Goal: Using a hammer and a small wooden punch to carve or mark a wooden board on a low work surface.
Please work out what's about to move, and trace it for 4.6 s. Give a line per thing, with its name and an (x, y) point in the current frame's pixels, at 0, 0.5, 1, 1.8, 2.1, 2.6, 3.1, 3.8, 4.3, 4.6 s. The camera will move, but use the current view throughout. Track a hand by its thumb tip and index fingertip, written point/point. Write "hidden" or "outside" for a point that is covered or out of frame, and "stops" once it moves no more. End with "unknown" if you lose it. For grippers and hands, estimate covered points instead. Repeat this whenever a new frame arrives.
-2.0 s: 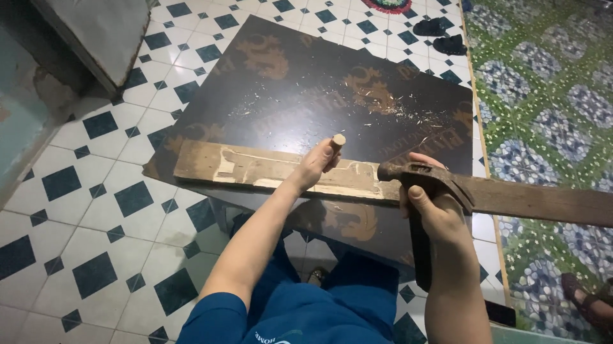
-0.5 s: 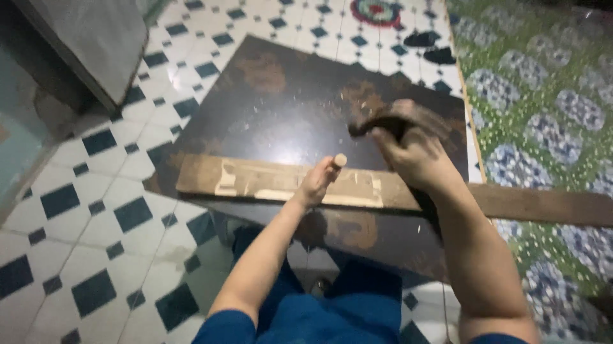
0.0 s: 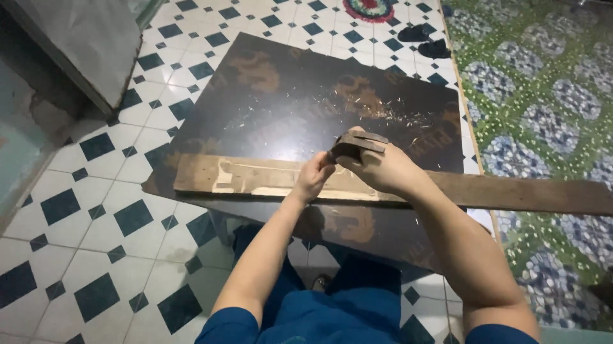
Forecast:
claw hammer: (362, 151) (369, 138) (384, 123) (365, 153) (391, 164) (396, 175) (388, 170) (380, 129) (381, 169) (390, 180)
wooden-handled chisel: (325, 166) (328, 165) (326, 166) (311, 147) (325, 148) (328, 161) (327, 164) (326, 167) (310, 158) (332, 188)
left hand: (339, 165)/(334, 165) (338, 166)/(335, 164) (345, 169)/(330, 172) (323, 140)/(320, 142) (341, 147)/(330, 142) (343, 166)/(333, 160) (343, 168)/(333, 163) (343, 170)/(332, 162) (327, 151)/(317, 148) (352, 200)/(351, 186)
right hand: (329, 157)/(342, 154) (339, 143)/(345, 141) (360, 122)/(358, 104) (341, 159)/(350, 162) (376, 163)/(373, 142) (382, 172)/(377, 155) (364, 172)/(365, 154) (350, 137)/(351, 129) (358, 176)/(362, 171) (369, 181)/(372, 165)

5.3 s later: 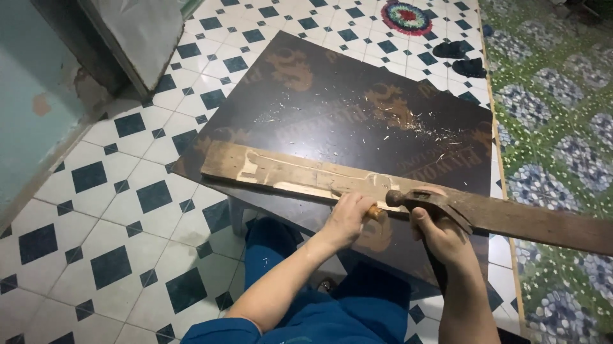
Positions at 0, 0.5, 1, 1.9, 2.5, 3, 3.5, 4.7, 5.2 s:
claw hammer: (427, 212) (431, 211) (415, 185) (394, 162) (392, 157) (410, 180) (425, 183) (415, 176) (406, 179)
wooden-handled chisel: (361, 206) (351, 187) (356, 183) (349, 172) (350, 172) (325, 148) (353, 155) (342, 162) (325, 171)
left hand: (378, 215)/(376, 207) (364, 193)/(367, 185) (367, 190)/(365, 178) (362, 178)/(355, 172) (363, 179)/(356, 171) (335, 141)/(331, 137) (367, 159)/(363, 152) (356, 164)/(352, 156) (345, 170)/(337, 166)
right hand: (416, 210)/(412, 191) (418, 212)/(413, 193) (389, 180)/(394, 181) (370, 159)/(374, 153) (374, 159)/(368, 158) (387, 176)/(394, 182) (395, 177)/(407, 182) (388, 174)/(395, 168) (384, 178)/(389, 172)

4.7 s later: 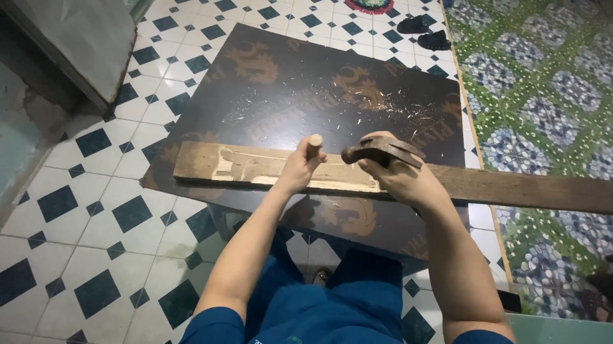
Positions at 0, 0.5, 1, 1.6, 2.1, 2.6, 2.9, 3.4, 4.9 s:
claw hammer: (381, 158) (373, 162) (368, 167) (330, 147) (397, 181) (408, 202) (406, 198) (412, 200) (361, 128)
wooden-handled chisel: (312, 153) (297, 165) (290, 173) (302, 169) (343, 181) (341, 182) (340, 179) (338, 180) (311, 154)
left hand: (327, 153)/(322, 145) (316, 161)/(308, 158) (309, 170)/(303, 166) (316, 165)/(311, 163) (360, 183)/(363, 182) (355, 190)/(359, 180) (353, 183)/(359, 179) (352, 180)/(357, 180) (323, 163)/(322, 154)
right hand: (354, 160)/(362, 152) (351, 164)/(356, 157) (346, 166)/(352, 160) (308, 153)/(307, 139) (381, 171)/(382, 187) (393, 194)/(394, 226) (388, 194)/(393, 228) (396, 189)/(399, 222) (338, 133)/(344, 127)

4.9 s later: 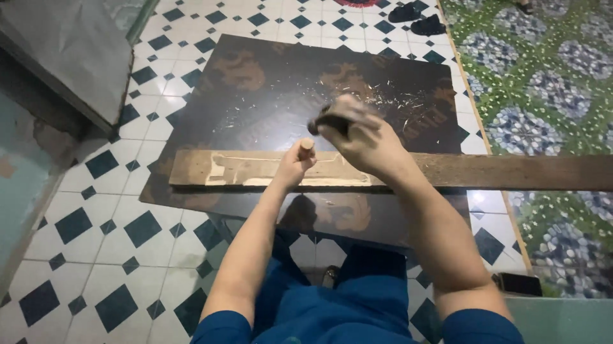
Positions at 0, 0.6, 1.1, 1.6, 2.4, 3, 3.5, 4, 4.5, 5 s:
claw hammer: (342, 122) (355, 138) (350, 140) (319, 127) (317, 142) (318, 148) (301, 155) (307, 151) (317, 157) (314, 148)
wooden-handled chisel: (304, 154) (263, 135) (283, 153) (290, 159) (299, 158) (299, 162) (297, 164) stops
left hand: (316, 161)/(314, 152) (256, 115)/(262, 123) (255, 144)/(292, 151) (269, 153)/(300, 159) (284, 145)/(306, 160) (285, 141)/(307, 159) (279, 144)/(297, 154) (285, 148)/(291, 151) (285, 149)/(295, 162) (302, 157)/(301, 167)
right hand: (319, 130)/(327, 123) (326, 143)/(332, 139) (325, 148)/(333, 136) (290, 133)/(301, 124) (289, 151)/(308, 141) (303, 158)/(305, 161) (284, 153)/(297, 157) (287, 158)/(307, 152) (305, 167)/(303, 159) (295, 154)/(301, 153)

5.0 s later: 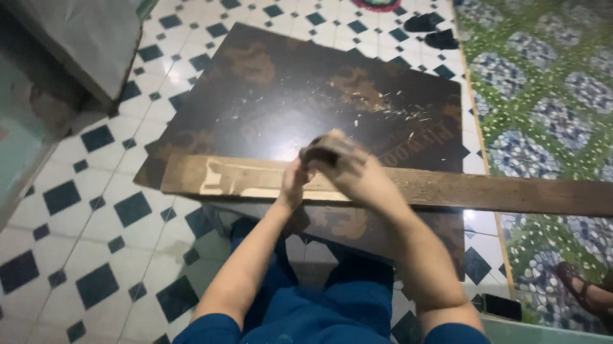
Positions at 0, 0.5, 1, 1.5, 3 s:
claw hammer: (329, 157) (349, 155) (357, 172) (378, 185) (371, 194)
wooden-handled chisel: (306, 170) (314, 176) (293, 179) (286, 205) (271, 178)
left hand: (315, 163)/(312, 173) (301, 168)/(322, 180) (311, 185)/(303, 177) (305, 202)/(301, 197) (283, 169)/(283, 174)
right hand: (310, 162)/(316, 161) (330, 161)/(327, 151) (338, 182)/(340, 176) (348, 190)/(358, 172) (345, 191)/(353, 194)

